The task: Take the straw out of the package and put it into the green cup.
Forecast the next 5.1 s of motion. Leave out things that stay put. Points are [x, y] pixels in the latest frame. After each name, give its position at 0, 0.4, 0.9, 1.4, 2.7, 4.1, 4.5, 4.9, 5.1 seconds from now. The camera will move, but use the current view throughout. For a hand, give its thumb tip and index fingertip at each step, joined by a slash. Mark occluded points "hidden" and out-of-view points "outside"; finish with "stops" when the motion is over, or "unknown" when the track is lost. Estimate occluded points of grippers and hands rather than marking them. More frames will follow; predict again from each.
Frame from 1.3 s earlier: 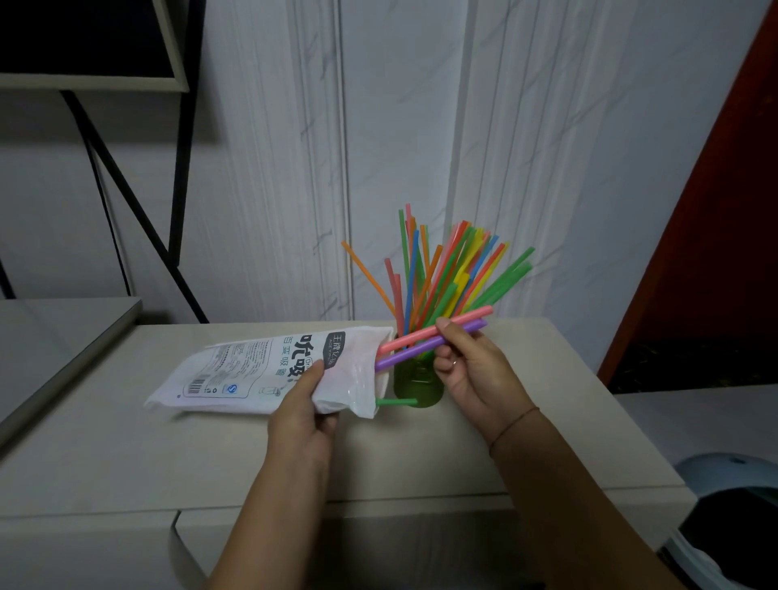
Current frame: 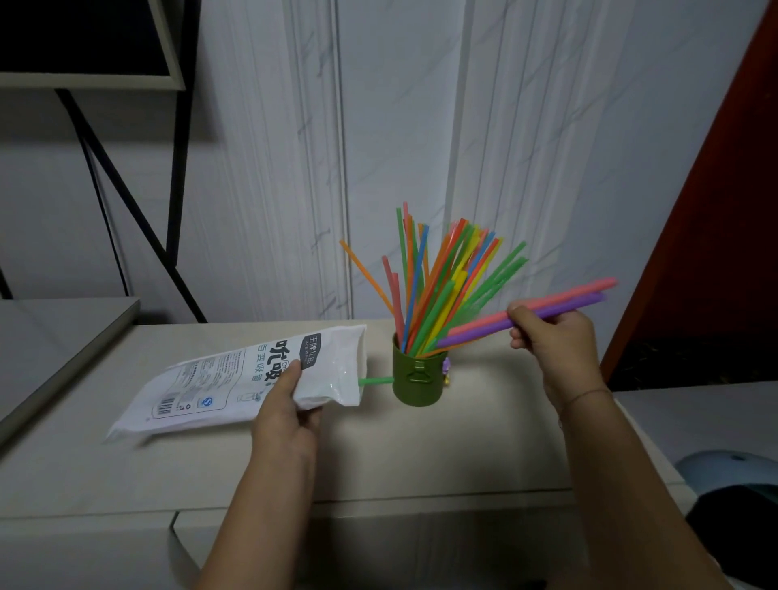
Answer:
white plastic straw package: [246, 382] [260, 375] [263, 371] [217, 329] [247, 376] [230, 384] [243, 381] [254, 377] [256, 376]
pink and purple straw pair: [525, 313] [459, 317] [453, 319] [463, 316] stops
orange, green and purple straw bunch: hidden hidden hidden [388, 391] [408, 358] [505, 325] [523, 314] [462, 305] [451, 310]
left hand: [307, 357]/[289, 355] [313, 352]/[302, 350] [316, 345]/[304, 344] [312, 331]/[290, 324] [308, 359]/[294, 357] [296, 363]/[279, 362] [302, 361]/[286, 359] stops
right hand: [514, 304]/[514, 307] [439, 328]/[442, 321] [453, 322]/[454, 332] [402, 364]/[382, 398] [428, 347]/[424, 346] [490, 314]/[488, 316] [502, 305]/[501, 309] [437, 323]/[438, 331] [423, 336]/[426, 336]

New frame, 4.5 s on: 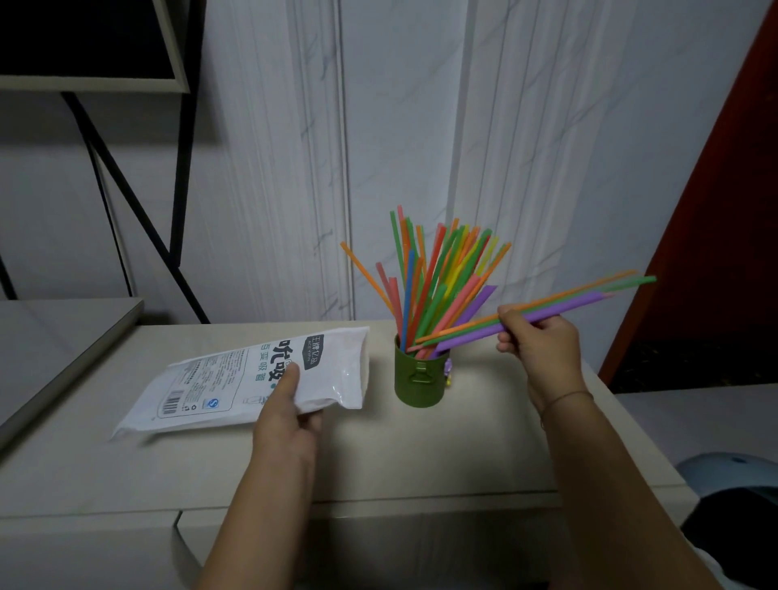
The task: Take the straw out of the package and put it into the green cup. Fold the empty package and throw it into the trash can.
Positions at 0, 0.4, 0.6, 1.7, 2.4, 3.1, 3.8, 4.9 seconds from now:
white plastic straw package: [247, 381] [257, 378] [260, 376] [285, 360] [314, 334] [330, 350] [384, 397] [532, 435]
orange, green and purple straw bunch: [525, 315] [468, 307] [458, 313] [474, 307] stops
left hand: [305, 361]/[289, 359] [306, 361]/[292, 358] [308, 361]/[293, 358] [293, 353]/[296, 340] [231, 320]/[299, 350] [287, 339]/[303, 347] [315, 382]/[326, 375] [500, 457]/[497, 434]
right hand: [504, 306]/[503, 311] [439, 325]/[440, 332] [425, 337]/[428, 337] [421, 389]/[421, 396] [355, 325]/[346, 310] [364, 333]/[353, 310] [434, 354]/[405, 347] [565, 409]/[548, 399]

